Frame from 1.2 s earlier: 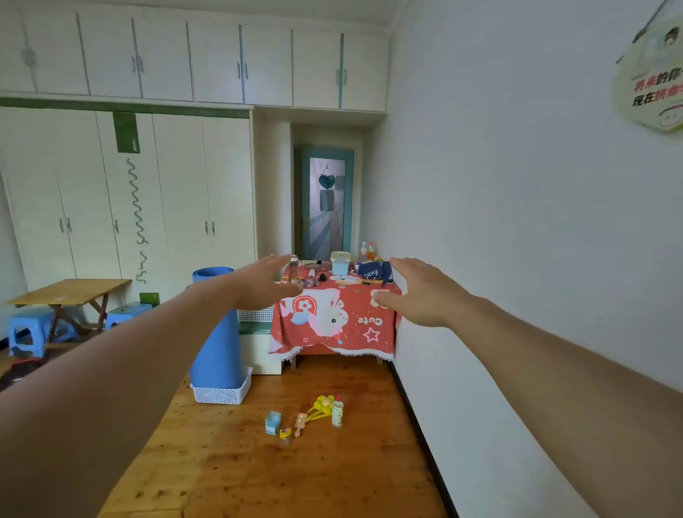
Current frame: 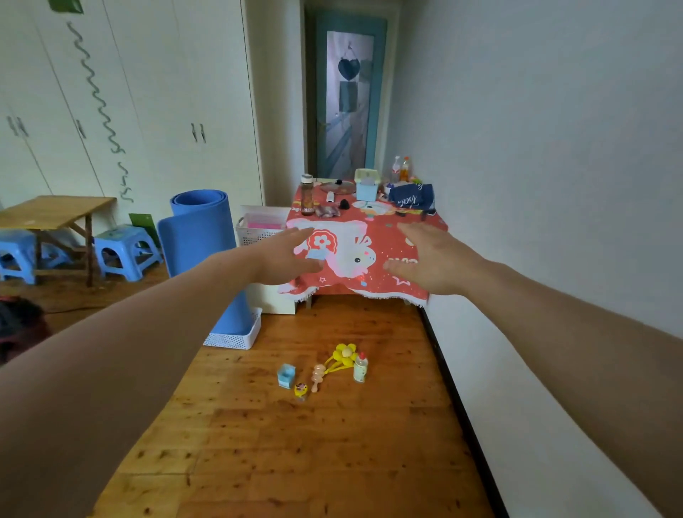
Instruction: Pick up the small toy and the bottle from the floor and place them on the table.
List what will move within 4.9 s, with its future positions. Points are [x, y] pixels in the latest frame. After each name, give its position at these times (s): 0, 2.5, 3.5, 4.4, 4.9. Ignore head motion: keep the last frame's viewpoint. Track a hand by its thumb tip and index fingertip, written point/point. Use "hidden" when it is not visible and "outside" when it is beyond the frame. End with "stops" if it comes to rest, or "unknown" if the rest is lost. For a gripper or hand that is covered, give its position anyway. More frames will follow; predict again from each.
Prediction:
small light-blue house-shaped container: [286, 376] [286, 372] [303, 203] [384, 151] [402, 154]
small jar with yellow lid: [301, 391] [298, 376] [319, 191] [412, 146] [435, 152]
left hand: [329, 264]/[320, 227] [290, 371]/[278, 360] [303, 203]/[298, 188] [382, 150]/[380, 129] [403, 151]/[399, 135]
right hand: [378, 262]/[394, 220] [295, 382]/[298, 370] [312, 202]/[326, 187] [405, 150]/[421, 131] [430, 155]/[436, 144]

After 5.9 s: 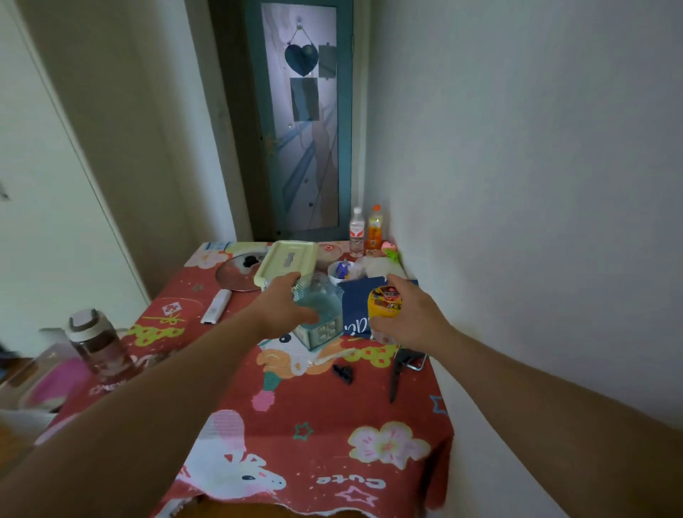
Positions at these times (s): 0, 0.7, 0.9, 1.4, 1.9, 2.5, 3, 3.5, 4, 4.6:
small light-blue house-shaped container: [319, 313] [322, 329] [320, 341] [317, 350] stops
small jar with yellow lid: [384, 311] [371, 330] [370, 342] [375, 361] stops
left hand: [318, 317]/[298, 271] [321, 337]/[308, 305] [321, 349]/[307, 318] [319, 360]/[304, 327] [319, 354]/[303, 318] [306, 330]/[285, 296] [187, 509]/[163, 444] outside outside outside
right hand: [371, 318]/[388, 273] [357, 338]/[374, 308] [356, 351]/[372, 321] [361, 370]/[375, 338] [356, 351]/[374, 319] [353, 317]/[377, 288] [255, 474]/[284, 407] outside outside outside

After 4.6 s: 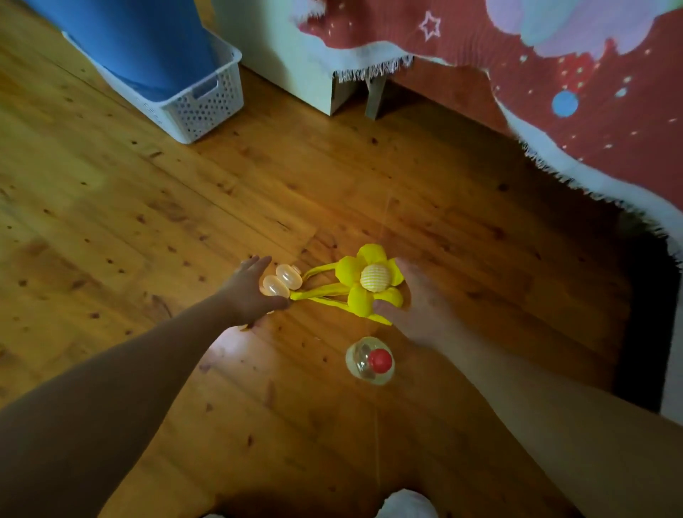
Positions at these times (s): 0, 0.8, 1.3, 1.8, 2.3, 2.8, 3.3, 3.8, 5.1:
translucent orange plastic mold: [277, 284] [280, 286] [270, 280] [265, 153] [283, 275] [275, 273] [284, 167] hidden hidden
yellow plush flower with straps: [372, 280] [368, 277] [376, 272] [403, 280] [393, 283] [377, 283] [427, 184] hidden hidden
left hand: [290, 303]/[268, 254] [284, 314]/[268, 266] [267, 305]/[256, 263] [257, 211]/[236, 122] [280, 310]/[266, 258] [271, 303]/[259, 259] [271, 214]/[254, 136] unknown
right hand: [373, 304]/[396, 257] [347, 305]/[372, 253] [379, 291]/[387, 252] [516, 173]/[501, 137] [387, 309]/[412, 260] [367, 305]/[377, 263] [423, 215]/[439, 146] unknown

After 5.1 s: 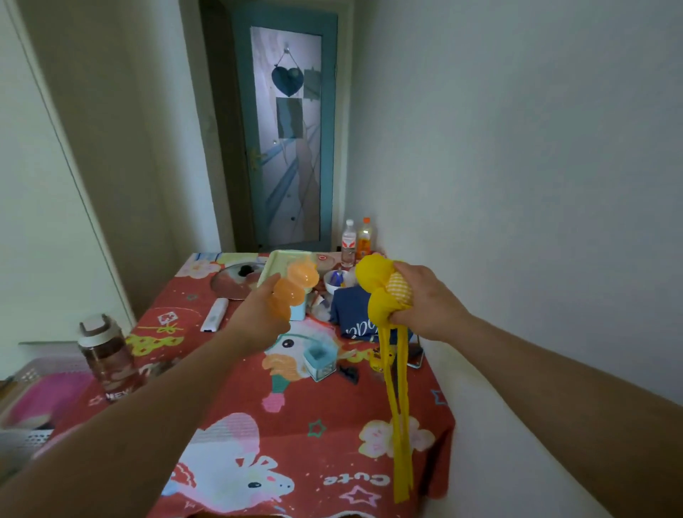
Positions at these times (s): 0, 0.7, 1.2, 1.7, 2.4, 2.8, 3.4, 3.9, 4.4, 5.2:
translucent orange plastic mold: [292, 287] [301, 286] [295, 311] [297, 334] [284, 352] stops
yellow plush flower with straps: [387, 288] [358, 282] [332, 304] [339, 325] stops
left hand: [288, 323]/[284, 280] [296, 314]/[288, 282] [288, 331]/[291, 309] [295, 354]/[287, 332] [298, 306]/[286, 287] [286, 330]/[272, 306] outside outside outside outside
right hand: [388, 318]/[395, 260] [359, 300]/[361, 265] [336, 317]/[334, 291] [337, 343]/[334, 315] [330, 295]/[344, 279] [330, 308]/[338, 287] [217, 493]/[231, 435] outside outside outside

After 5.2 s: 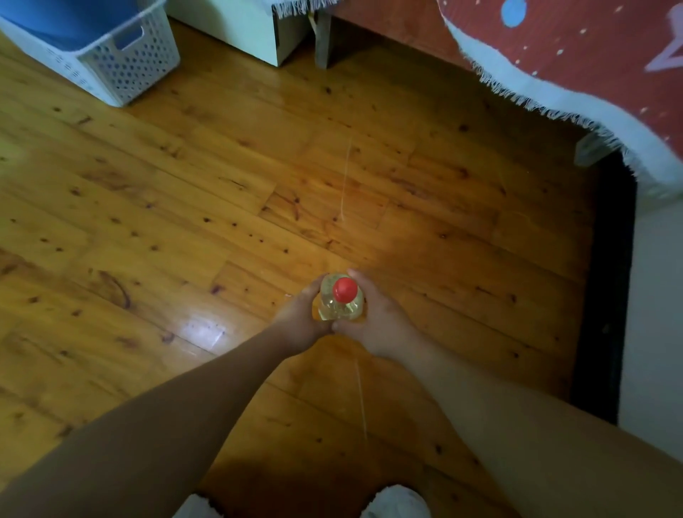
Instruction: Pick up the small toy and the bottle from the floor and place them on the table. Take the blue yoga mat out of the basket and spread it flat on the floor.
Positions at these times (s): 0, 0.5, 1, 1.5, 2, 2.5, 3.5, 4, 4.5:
clear bottle with red cap: [340, 297] [377, 154] hidden hidden hidden hidden hidden outside outside
left hand: [349, 329]/[329, 275] [387, 204]/[352, 132] unknown
right hand: [331, 325]/[350, 268] [365, 174]/[397, 90] unknown

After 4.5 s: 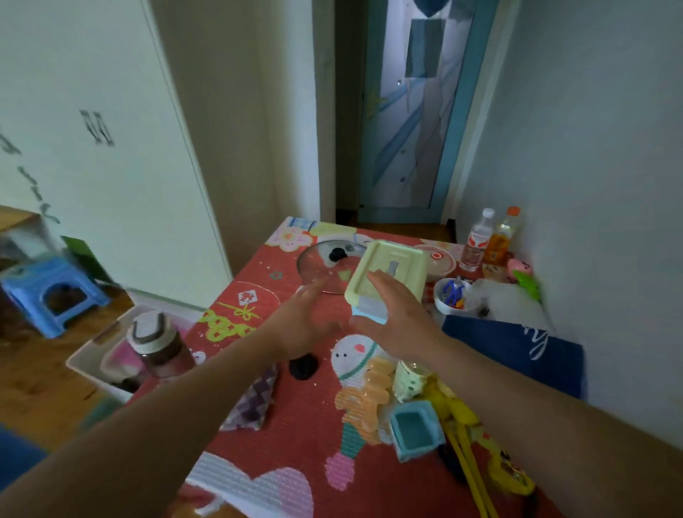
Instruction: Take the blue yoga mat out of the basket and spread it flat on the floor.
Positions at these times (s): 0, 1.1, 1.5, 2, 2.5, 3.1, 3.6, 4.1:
rolled blue yoga mat: [16, 454] [16, 454] [16, 454] [16, 454] [24, 460] [28, 449] [10, 423] [3, 422]
left hand: [350, 321]/[332, 270] outside outside outside outside outside outside outside
right hand: [348, 316]/[367, 268] outside outside outside outside outside outside outside

